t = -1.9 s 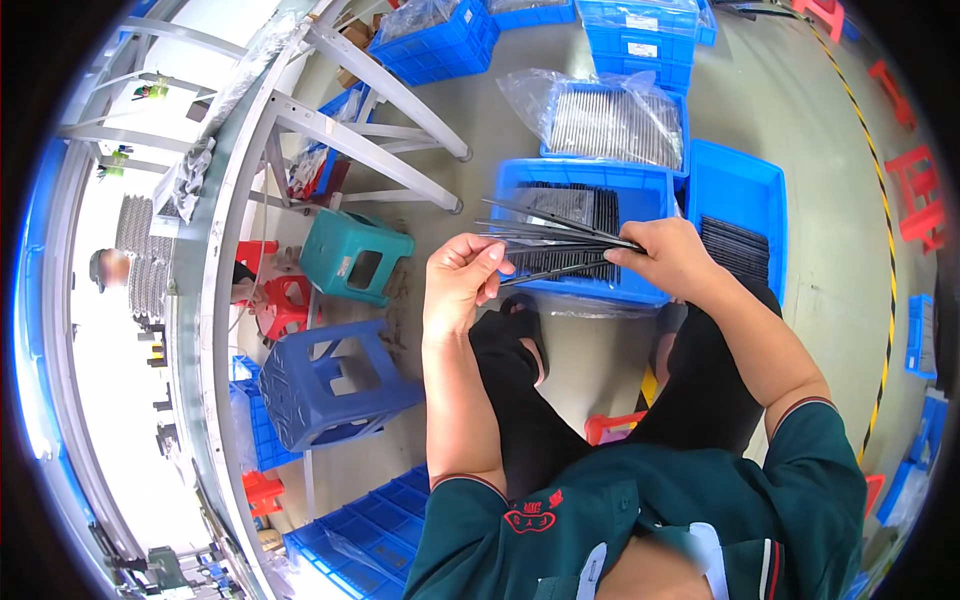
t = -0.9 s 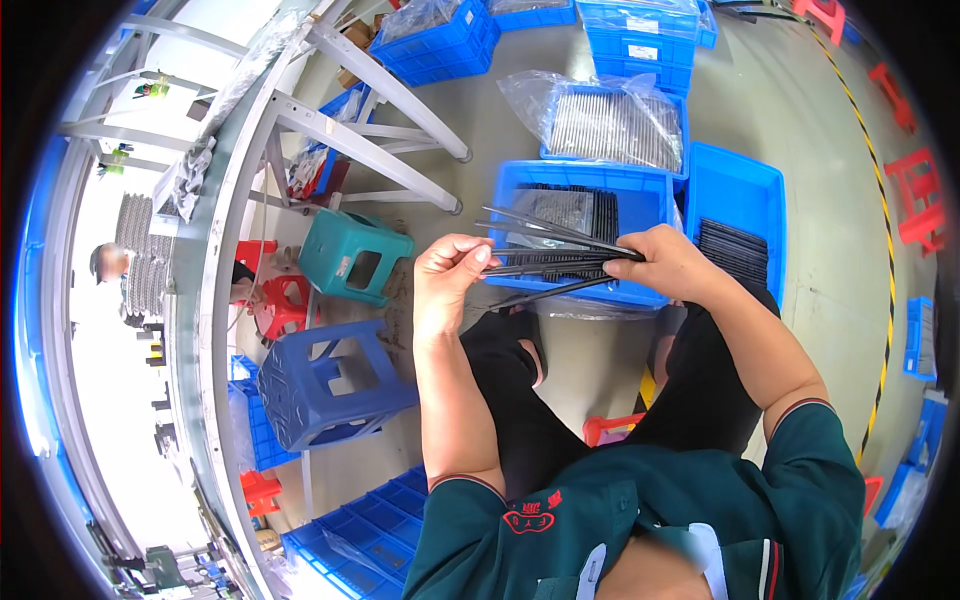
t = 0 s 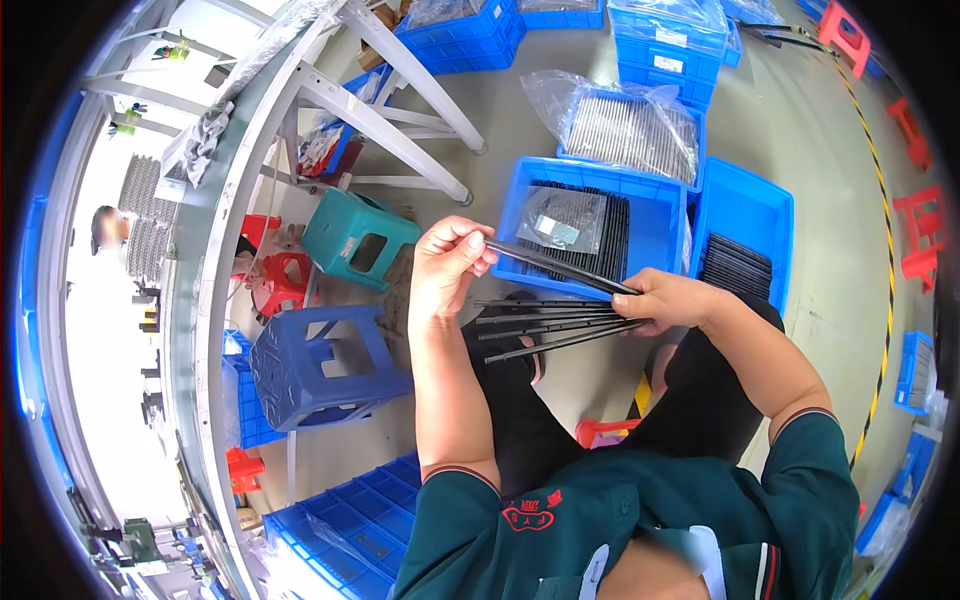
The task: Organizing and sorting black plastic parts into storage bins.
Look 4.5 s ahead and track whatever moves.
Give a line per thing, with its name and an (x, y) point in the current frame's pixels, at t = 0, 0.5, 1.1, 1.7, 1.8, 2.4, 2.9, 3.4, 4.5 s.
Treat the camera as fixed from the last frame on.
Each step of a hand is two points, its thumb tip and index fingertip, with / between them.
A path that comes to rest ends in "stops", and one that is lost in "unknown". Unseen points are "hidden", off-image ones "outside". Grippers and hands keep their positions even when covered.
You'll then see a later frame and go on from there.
bundle of black plastic rods: (578, 303) (580, 305) (579, 306) (580, 297) (580, 296) (579, 304) (577, 299) (583, 296) (598, 235)
left hand: (477, 233)/(484, 230) (483, 248)/(483, 241) (481, 241)/(490, 247) (486, 233)/(495, 231) (489, 236)/(495, 232) (470, 243)/(473, 234) (485, 254)/(488, 242) (513, 259)/(514, 250) (533, 177)/(552, 191)
right hand: (609, 297)/(624, 327) (611, 305)/(625, 331) (615, 306)/(628, 329) (614, 296)/(627, 320) (616, 297)/(626, 319) (615, 304)/(628, 327) (611, 301)/(628, 324) (615, 299)/(636, 307) (606, 262)/(623, 256)

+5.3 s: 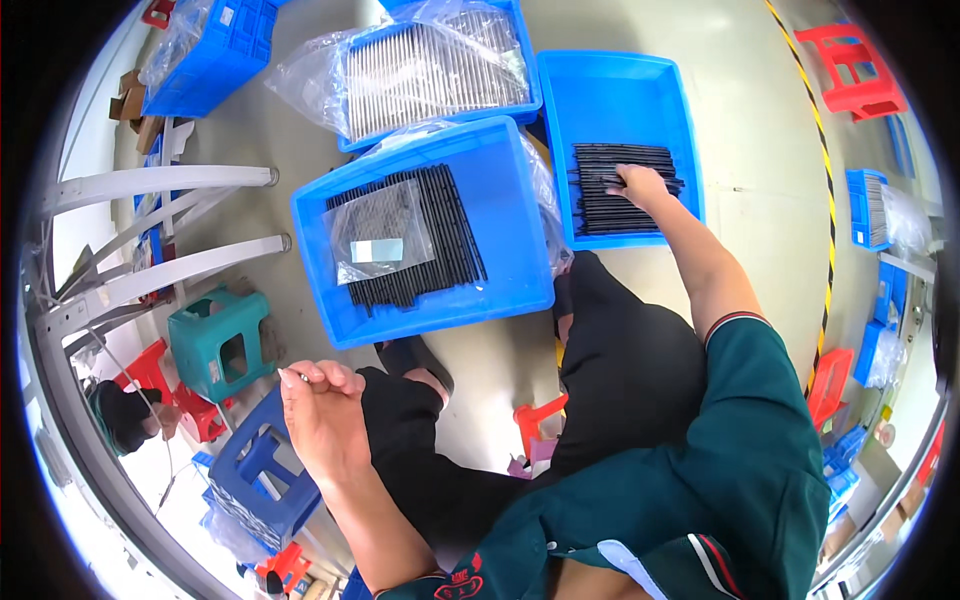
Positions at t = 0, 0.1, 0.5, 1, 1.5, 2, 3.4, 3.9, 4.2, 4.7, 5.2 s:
bundle of black plastic rods: hidden hidden hidden hidden (465, 214) (527, 188) (355, 235) (353, 361) (364, 354) (361, 345) (362, 364)
left hand: (280, 376)/(314, 380) (281, 372)/(315, 376) (283, 376)/(318, 376) (268, 401)/(304, 408) (249, 436)/(283, 444) (251, 442)/(281, 450) (231, 385)/(251, 378) (241, 406)/(256, 408) (253, 413)/(267, 407) (283, 416)/(280, 399) (268, 417)/(265, 399)
right hand: (606, 191)/(620, 180) (608, 189)/(620, 178) (614, 193)/(625, 169) (501, 147)/(510, 131) (463, 232)/(481, 201) (506, 213)/(508, 199) (405, 290)/(435, 290) (421, 370)/(445, 353) (425, 360)/(447, 332) (414, 351)/(440, 325) (420, 368)/(444, 340)

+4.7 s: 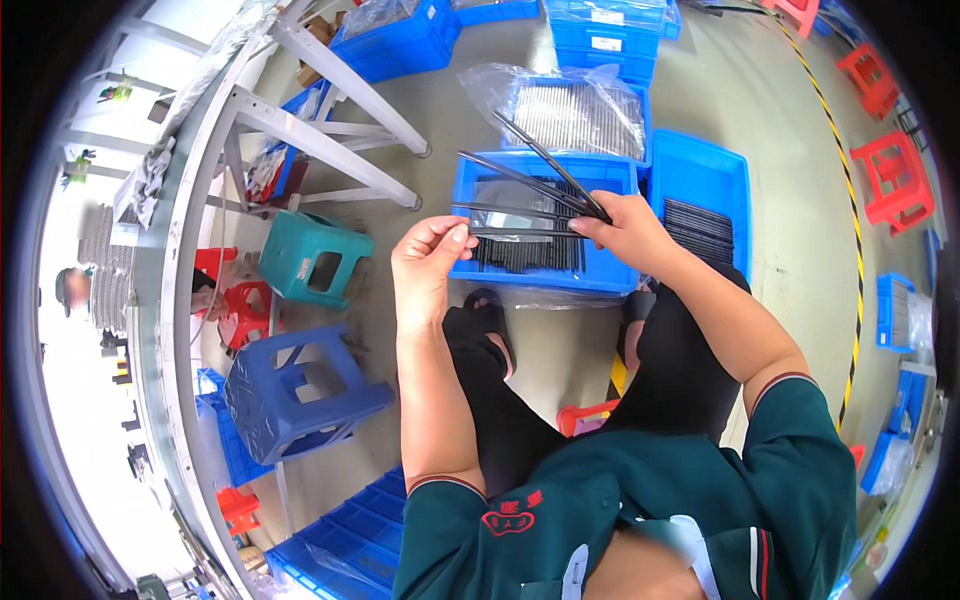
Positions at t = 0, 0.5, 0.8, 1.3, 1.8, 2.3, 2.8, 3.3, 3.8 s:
bundle of black plastic rods: (549, 202) (543, 216) (545, 221) (540, 237) (541, 249) (541, 250) (536, 253) stops
left hand: (462, 228)/(462, 220) (447, 226)/(449, 216) (464, 233)/(464, 226) (427, 223)/(432, 217) (442, 240)/(443, 232) (428, 236)/(431, 231) (448, 240)/(451, 237) (452, 239)/(453, 239) (444, 238)/(447, 237)
right hand: (575, 223)/(589, 224) (575, 235)/(589, 232) (578, 235)/(593, 226) (576, 256)/(596, 268) (577, 267)/(595, 273) (576, 263)/(595, 276) (570, 262)/(593, 277) (569, 262)/(589, 273) (569, 273)/(588, 279)

